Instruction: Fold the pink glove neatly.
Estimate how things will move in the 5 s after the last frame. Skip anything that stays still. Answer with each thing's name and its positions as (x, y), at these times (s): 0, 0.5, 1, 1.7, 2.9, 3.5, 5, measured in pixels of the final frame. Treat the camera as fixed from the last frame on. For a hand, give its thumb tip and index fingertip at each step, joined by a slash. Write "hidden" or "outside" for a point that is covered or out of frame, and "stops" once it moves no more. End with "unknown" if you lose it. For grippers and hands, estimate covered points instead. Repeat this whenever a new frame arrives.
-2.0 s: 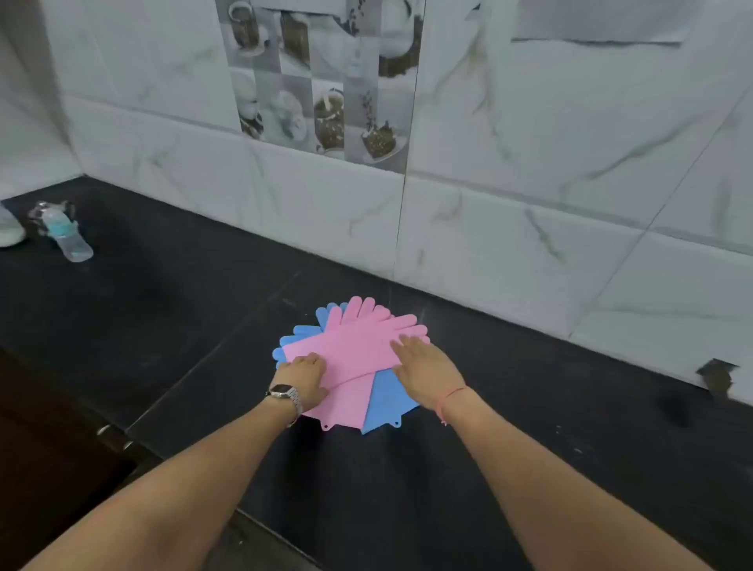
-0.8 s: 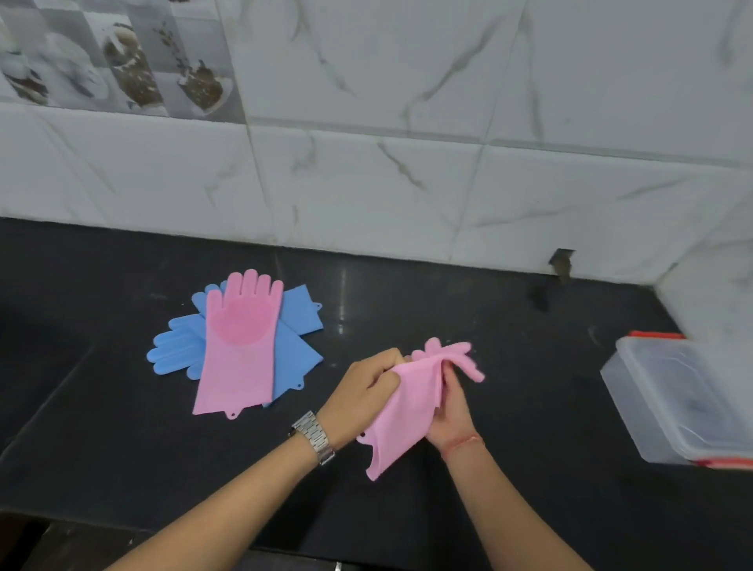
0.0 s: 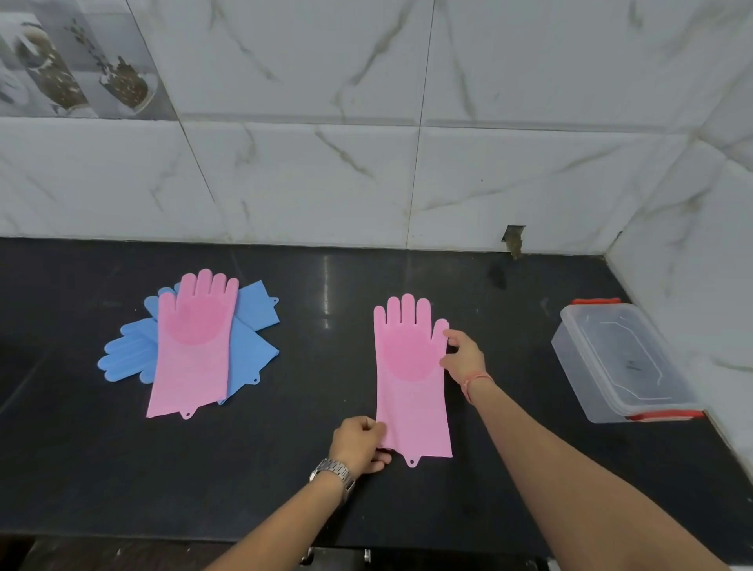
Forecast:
pink rubber glove: (412, 377) (408, 379) (390, 374) (408, 371) stops
pink rubber glove: (193, 344) (193, 344) (193, 344) (199, 343) (313, 411) (371, 405) (399, 358)
left hand: (382, 426)/(385, 437) (379, 430)/(378, 444) (351, 414)/(342, 431) (165, 399)/(147, 381) (357, 462)/(368, 449) (346, 434)/(353, 423) (380, 333)/(370, 317)
right hand: (448, 364)/(446, 334) (452, 365)/(444, 343) (438, 357)/(437, 340) (306, 383)/(300, 358) (342, 404)/(323, 389) (384, 419)/(378, 366) (410, 323)/(404, 306)

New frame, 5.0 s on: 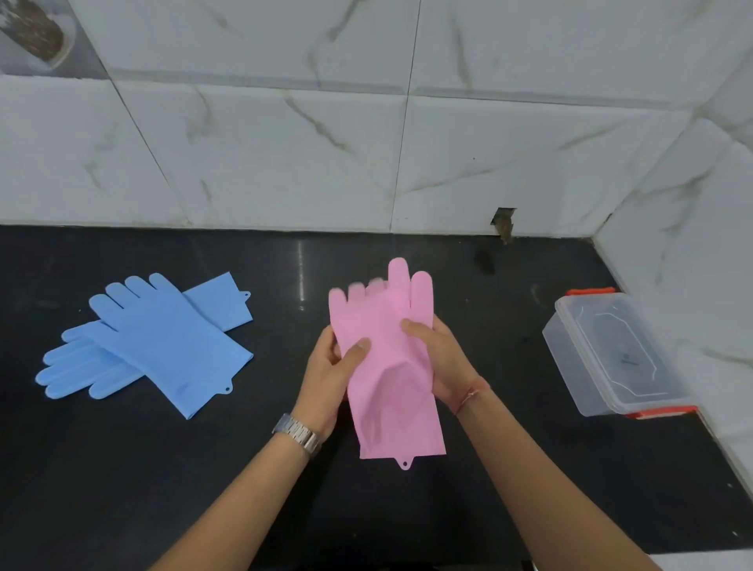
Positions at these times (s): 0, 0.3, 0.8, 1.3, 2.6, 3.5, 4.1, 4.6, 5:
pink rubber glove: (404, 445) (404, 445) (404, 445) (404, 445) (420, 422) (432, 403) (409, 349) (402, 342) (404, 336)
pink rubber glove: (388, 359) (397, 367) (400, 363) (399, 370) (402, 383) (410, 364) (401, 344) stops
left hand: (370, 340)/(357, 319) (369, 353)/(359, 344) (372, 357)/(361, 337) (378, 377)/(350, 333) (342, 410)/(373, 373) (374, 387)/(393, 388) (372, 340)/(361, 352) (384, 335)/(390, 313) (395, 332)/(391, 305)
right hand: (401, 324)/(393, 304) (409, 349)/(404, 332) (420, 366)/(421, 340) (423, 398)/(438, 360) (424, 403)/(415, 387) (445, 384)/(434, 379) (423, 332)/(419, 337) (406, 333)/(396, 305) (403, 334)/(404, 305)

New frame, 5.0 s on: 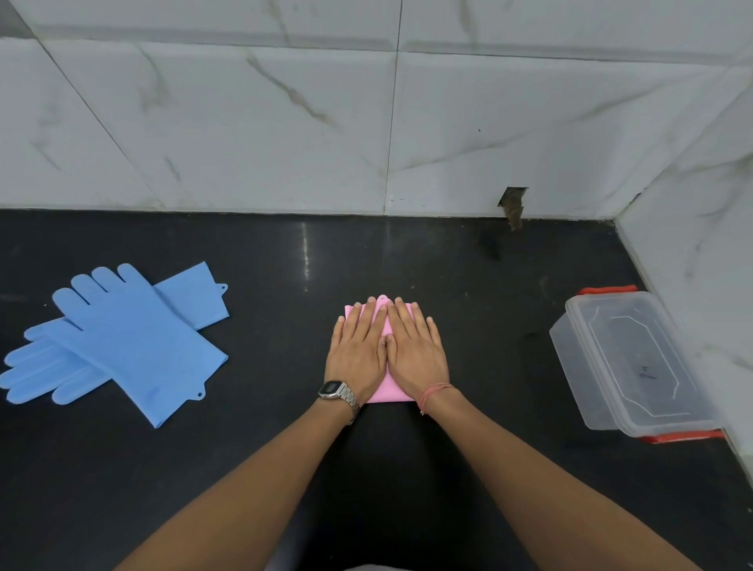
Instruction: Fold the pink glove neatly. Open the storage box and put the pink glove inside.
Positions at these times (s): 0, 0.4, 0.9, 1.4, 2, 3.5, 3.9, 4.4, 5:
pink rubber glove: (384, 348) (383, 351) (383, 350) (392, 352) (400, 354) stops
clear plastic box with red latches: (624, 372) (624, 372) (624, 372) (624, 372) (619, 367) (579, 372) (609, 374) (608, 358) (619, 354)
clear plastic lid: (640, 361) (640, 361) (640, 361) (640, 361) (634, 354) (588, 360) (614, 362) (607, 342) (612, 339)
left hand: (383, 333)/(380, 303) (381, 336)/(376, 304) (380, 336)/(376, 303) (383, 342)/(384, 304) (563, 358)/(581, 327) (605, 315)/(633, 305) (600, 328)/(580, 330) (594, 364)/(580, 369) (646, 417)/(645, 390)
right hand: (392, 334)/(395, 301) (391, 336)/(393, 302) (390, 336)/(392, 302) (406, 342)/(408, 304) (677, 390)/(715, 368) (603, 459)/(611, 448) (662, 431)/(682, 424) (669, 398)/(678, 403) (660, 405)/(669, 401)

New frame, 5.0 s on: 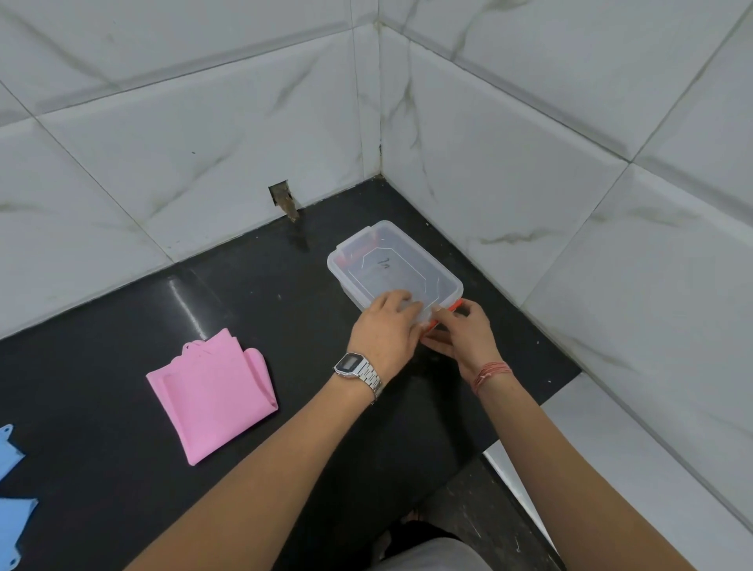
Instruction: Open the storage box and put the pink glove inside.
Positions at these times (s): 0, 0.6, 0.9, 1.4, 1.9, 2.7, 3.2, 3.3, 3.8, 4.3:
pink rubber glove: (214, 394) (214, 394) (214, 394) (214, 394) (214, 394) (214, 394) (214, 394) (214, 394) (210, 397) (269, 377)
pink rubber glove: (218, 392) (218, 392) (218, 392) (218, 392) (218, 392) (218, 392) (218, 392) (218, 392) (212, 394) (271, 374)
clear plastic box with red latches: (394, 283) (394, 283) (393, 284) (399, 286) (404, 297) (395, 290) stops
clear plastic lid: (394, 272) (394, 273) (393, 272) (398, 274) (394, 254) (226, 279) (193, 310) stops
left hand: (422, 321)/(418, 300) (420, 332)/(419, 301) (435, 324)/(422, 301) (441, 322)/(433, 305) (429, 287)/(418, 271) (157, 307)/(164, 305) (125, 349)/(131, 346) (125, 360)/(131, 363) (185, 397)/(182, 388) (244, 368)/(250, 367)
right hand: (430, 306)/(444, 298) (427, 325)/(441, 312) (445, 319)/(454, 310) (432, 322)/(451, 311) (431, 321)/(448, 312) (435, 367)/(428, 361) (315, 404)/(305, 392) (294, 403)/(291, 385) (227, 394)/(247, 385) (288, 362)/(290, 357)

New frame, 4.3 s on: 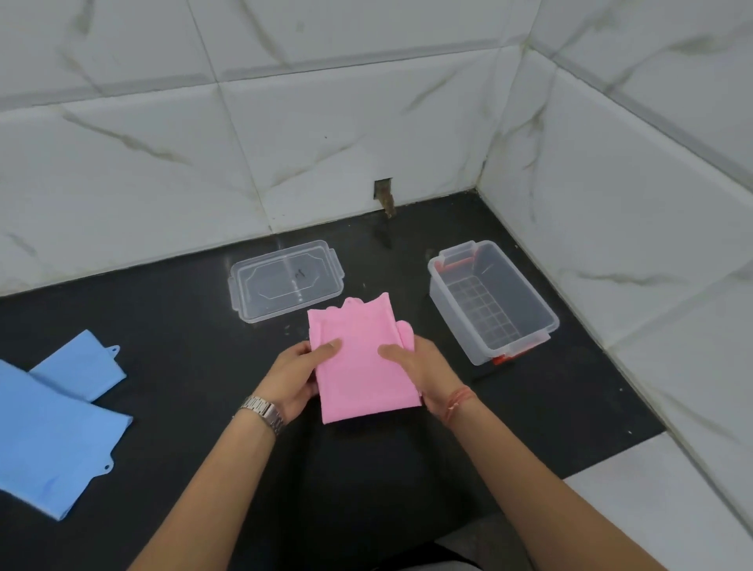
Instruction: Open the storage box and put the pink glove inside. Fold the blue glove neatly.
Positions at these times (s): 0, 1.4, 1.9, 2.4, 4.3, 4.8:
pink rubber glove: (362, 359) (481, 294) (476, 302) (477, 313) (471, 310) (492, 303)
pink rubber glove: (365, 357) (481, 294) (476, 302) (477, 313) (471, 310) (492, 303)
left hand: (340, 345)/(338, 345) (472, 297)/(450, 272) (468, 297)/(457, 270) (469, 286)/(478, 239) unknown
right hand: (381, 349)/(379, 345) (506, 286)/(506, 275) (502, 286)/(496, 279) (490, 294)/(493, 269) (486, 328)/(478, 278) (367, 284)/(368, 225)

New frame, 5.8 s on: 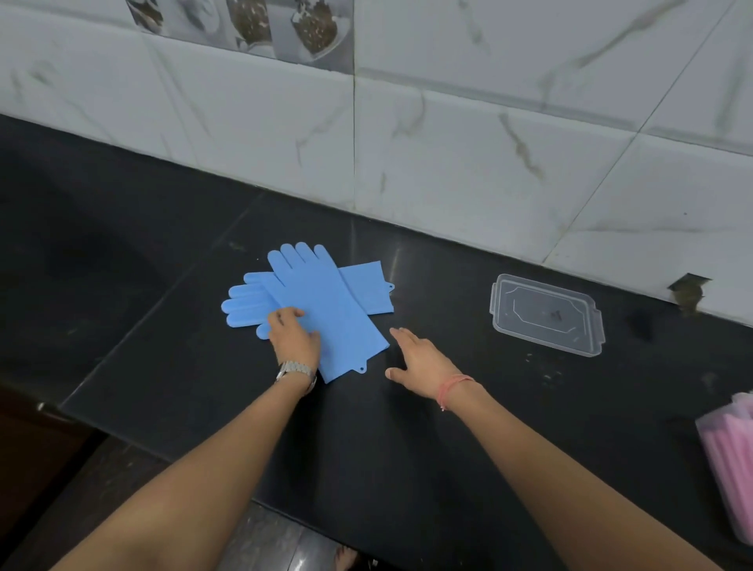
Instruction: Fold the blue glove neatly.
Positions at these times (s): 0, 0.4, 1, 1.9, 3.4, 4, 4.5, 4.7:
blue rubber glove: (324, 312) (339, 304) (462, 392) (511, 447) (535, 432) stops
blue rubber glove: (271, 299) (271, 299) (271, 299) (271, 299) (305, 297) (388, 410) (482, 396) (504, 411)
left hand: (310, 334)/(301, 319) (345, 285)/(331, 256) (504, 424)/(516, 398) (508, 436)/(525, 401) (323, 308)/(322, 310) (406, 394)/(410, 398) (384, 386)/(416, 346) (423, 399)/(455, 358)
right hand: (387, 370)/(392, 326) (397, 328)/(404, 315) (494, 383)/(479, 374) (548, 427)/(558, 387) (445, 402)/(455, 358) (406, 402)/(399, 387) (494, 360)/(479, 355) (517, 365)/(507, 388)

